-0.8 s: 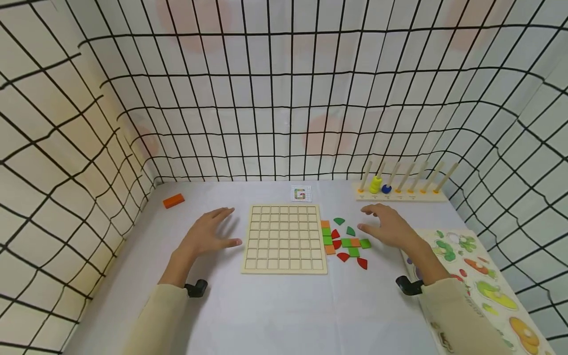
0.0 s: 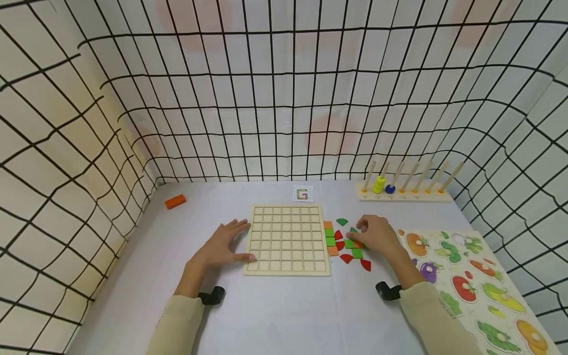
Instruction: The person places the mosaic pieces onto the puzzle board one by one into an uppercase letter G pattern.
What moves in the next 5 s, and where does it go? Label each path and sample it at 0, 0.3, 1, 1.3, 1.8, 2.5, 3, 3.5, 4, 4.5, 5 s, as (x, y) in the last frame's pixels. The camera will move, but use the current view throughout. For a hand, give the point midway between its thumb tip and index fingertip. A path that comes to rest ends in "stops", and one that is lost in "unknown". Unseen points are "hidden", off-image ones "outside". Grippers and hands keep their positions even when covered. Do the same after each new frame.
dark green quarter-circle tile: (353, 231) (352, 229) (349, 229) (343, 223) (315, 216) (278, 216) (265, 217) stops
right hand: (356, 231) (352, 231) (353, 229) (346, 224) (320, 217) (283, 217) (271, 218) (272, 219) (278, 216) (314, 217) (355, 226)

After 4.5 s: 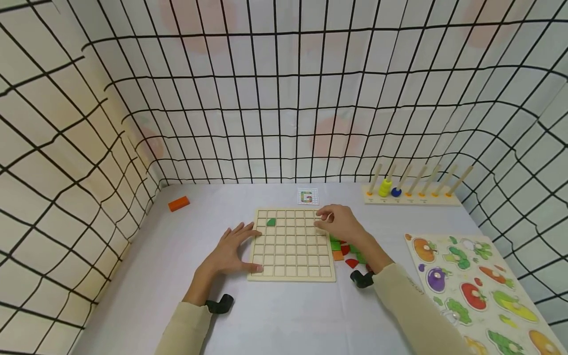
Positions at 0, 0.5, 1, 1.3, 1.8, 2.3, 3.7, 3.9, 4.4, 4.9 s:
light green square tile: (374, 248) (374, 248) (374, 248) (375, 249) (374, 248) (365, 238) (290, 222) (284, 221) stops
right hand: (319, 220) (361, 229) (377, 243) (378, 250) (378, 249) (370, 239) (295, 222) (289, 222) stops

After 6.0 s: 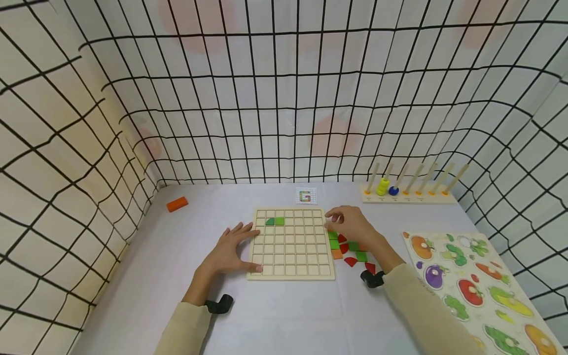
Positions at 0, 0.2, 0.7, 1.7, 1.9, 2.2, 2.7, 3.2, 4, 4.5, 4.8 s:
orange square tile: (331, 227) (331, 227) (334, 226) (335, 219) (332, 219) (324, 219) (306, 218) (292, 220) stops
right hand: (329, 221) (335, 223) (339, 224) (342, 221) (338, 220) (331, 220) (311, 219) (298, 220) (294, 220) (302, 217) (319, 215)

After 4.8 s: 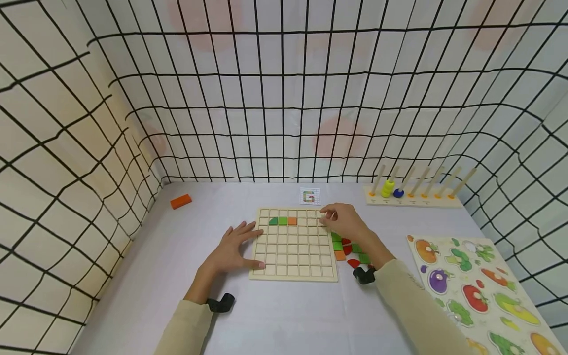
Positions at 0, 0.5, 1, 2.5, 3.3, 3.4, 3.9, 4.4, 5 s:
dark green quarter-circle tile: (354, 225) (354, 225) (355, 226) (340, 219) (312, 218) (309, 219) (302, 219) stops
right hand: (324, 216) (352, 217) (359, 224) (343, 221) (314, 220) (311, 221) (305, 221) (304, 221) (312, 219)

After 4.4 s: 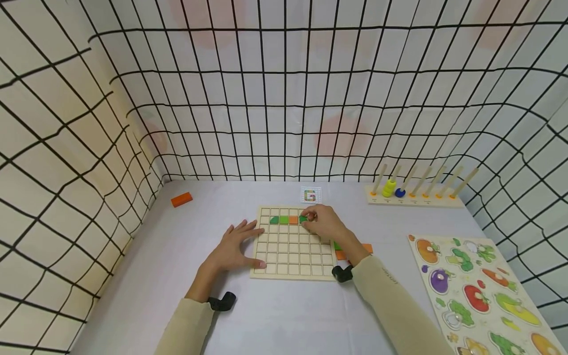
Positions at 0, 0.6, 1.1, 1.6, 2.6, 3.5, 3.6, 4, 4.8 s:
light green square tile: (358, 247) (358, 247) (358, 247) (358, 247) (358, 241) (332, 231) (328, 231) (310, 227) (281, 229)
right hand: (305, 220) (313, 218) (345, 224) (360, 242) (362, 243) (337, 234) (332, 234) (314, 229) (286, 230)

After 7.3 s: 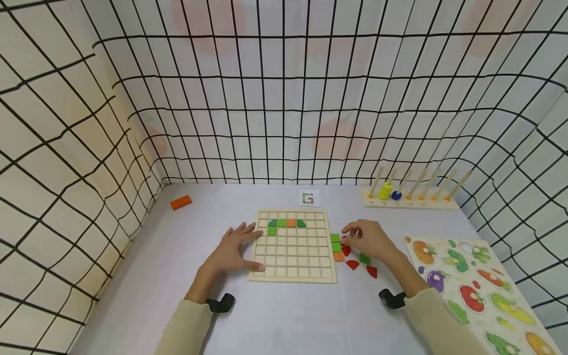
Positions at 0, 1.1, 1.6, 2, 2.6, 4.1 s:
orange square tile: hidden (367, 246) (364, 241) (352, 234) (323, 232) (271, 239)
right hand: (346, 236) (373, 249) (369, 244) (358, 236) (329, 235) (277, 239)

